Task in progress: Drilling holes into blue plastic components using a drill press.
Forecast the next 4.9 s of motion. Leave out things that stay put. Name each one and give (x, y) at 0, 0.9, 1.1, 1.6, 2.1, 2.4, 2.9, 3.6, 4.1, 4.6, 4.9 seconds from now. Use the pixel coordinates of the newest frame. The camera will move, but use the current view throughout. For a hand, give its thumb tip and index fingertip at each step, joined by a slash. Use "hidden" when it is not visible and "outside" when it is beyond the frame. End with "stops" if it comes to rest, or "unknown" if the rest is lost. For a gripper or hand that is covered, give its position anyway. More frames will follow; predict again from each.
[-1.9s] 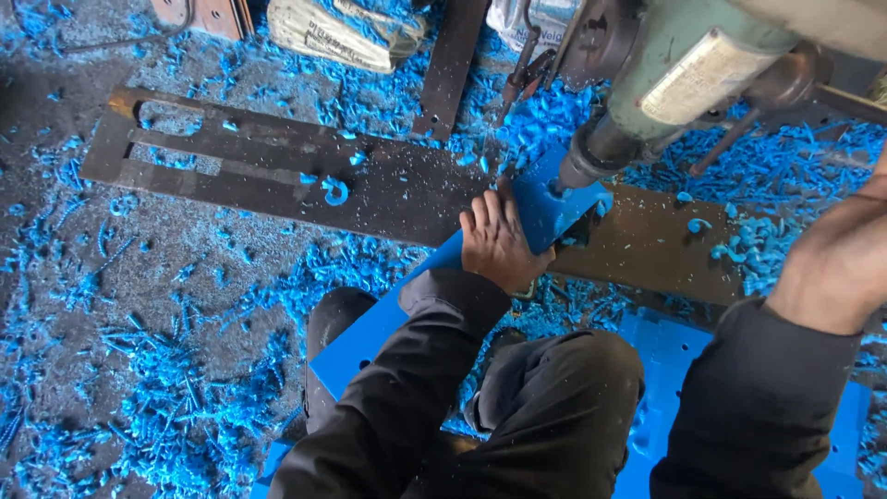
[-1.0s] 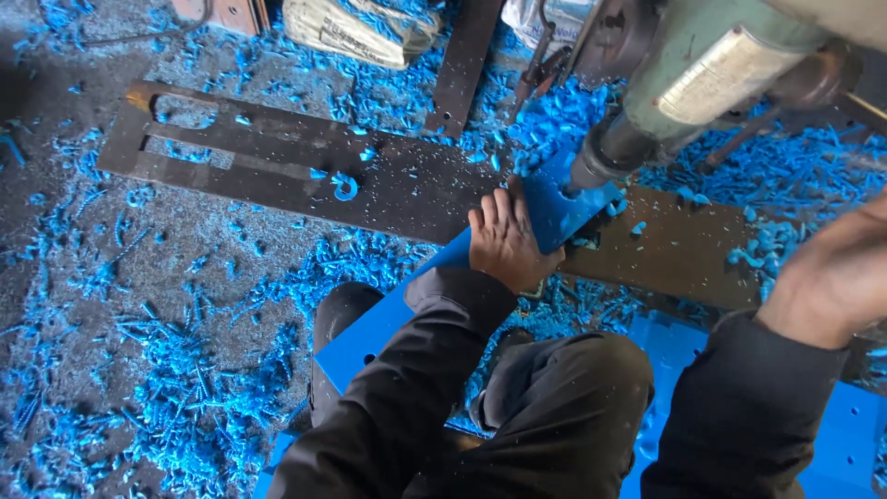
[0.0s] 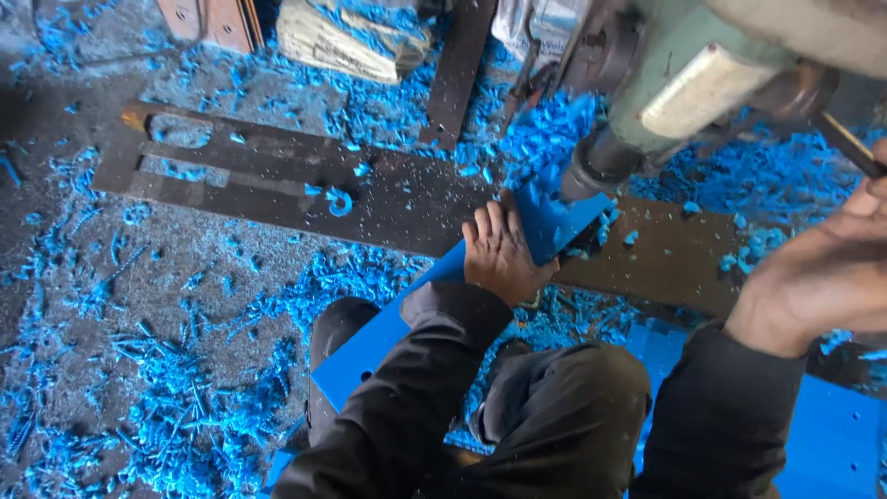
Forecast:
long blue plastic block with two holes: (452, 281) (450, 279) (456, 283) (455, 284) (440, 326) (390, 372) (396, 275) (619, 401) (419, 332) (392, 313) (400, 307)
drill press feed handle: hidden (825, 135) (801, 129) (757, 119) (783, 159) (772, 149) (772, 149) (772, 149) (772, 149) (772, 149) (783, 131)
left hand: (556, 262)/(500, 188) (555, 266)/(504, 189) (559, 266)/(503, 191) (557, 262)/(498, 188) (535, 323)/(495, 232) (490, 368)/(495, 306) (478, 400)/(508, 384) (535, 441)/(611, 445) (435, 389)/(501, 311) (453, 335)/(471, 255) (489, 321)/(486, 239)

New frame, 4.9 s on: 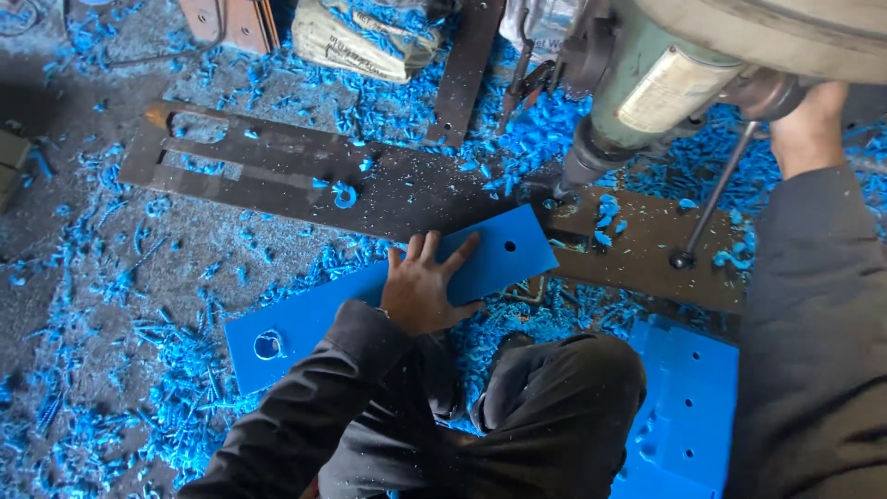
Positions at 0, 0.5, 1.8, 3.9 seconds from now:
long blue plastic block with two holes: (392, 295) (440, 275) (456, 258) (457, 258)
drill press feed handle: (748, 132) (769, 109) (759, 129) hidden
left hand: (477, 311)/(475, 233) (529, 277)/(511, 200) (547, 251)/(523, 187) (556, 242)/(508, 172)
right hand: (809, 43)/(794, 19) (740, 125)/(712, 128) (783, 58)/(745, 39) unknown

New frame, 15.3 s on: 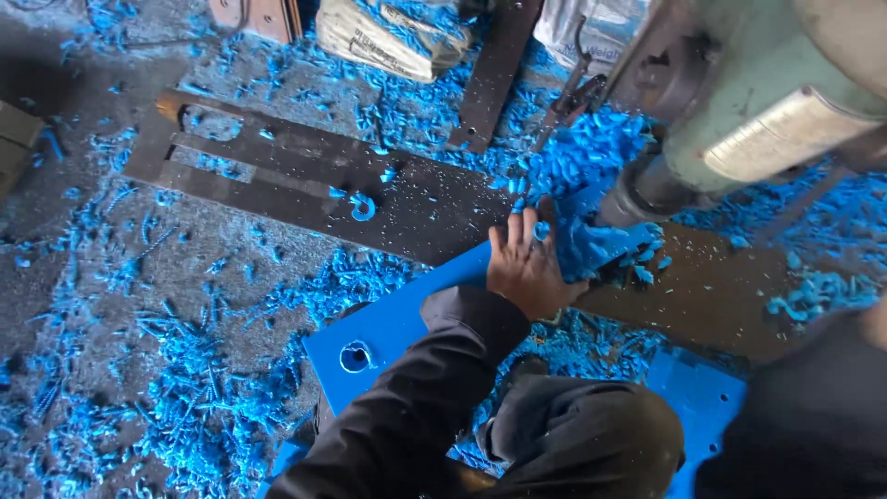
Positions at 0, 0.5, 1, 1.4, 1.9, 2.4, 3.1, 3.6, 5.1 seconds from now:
long blue plastic block with two holes: (468, 291) (472, 292) (443, 336) (429, 461) (428, 481) (430, 481) (429, 482) (426, 481) outside
drill press feed handle: hidden (871, 192) (714, 320) stops
left hand: (582, 287)/(548, 226) (584, 287)/(545, 220) (562, 331)/(527, 256) (536, 495)/(526, 387) outside/(540, 440) outside/(540, 439) outside/(545, 438) outside/(542, 439) outside

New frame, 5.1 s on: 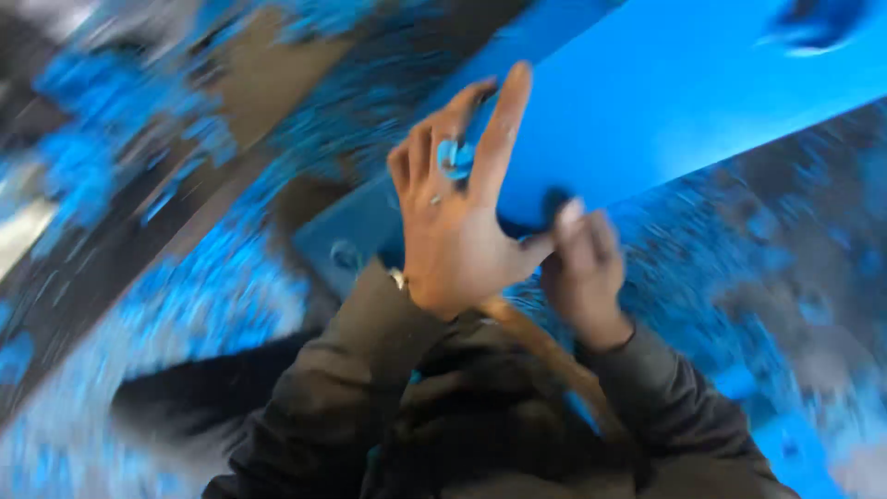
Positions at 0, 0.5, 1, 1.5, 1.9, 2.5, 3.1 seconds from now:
long blue plastic block with two holes: (596, 125) (855, 355) (680, 440) (680, 441) (695, 445) hidden hidden
long blue plastic block with two holes: (555, 184) (555, 184) (555, 184) (555, 184) (555, 184) (555, 184) (595, 194)
left hand: (578, 208)/(517, 90) (656, 345)/(671, 304) (610, 343)/(615, 310) (604, 344)/(605, 312) (583, 317)/(579, 284) (504, 268)/(489, 239) (534, 274)/(521, 247)
right hand: (565, 224)/(552, 218) outside/(863, 385) (706, 435)/(761, 449) (664, 405)/(724, 421) (645, 380)/(673, 361) (503, 223)/(522, 196) (548, 227)/(610, 224)

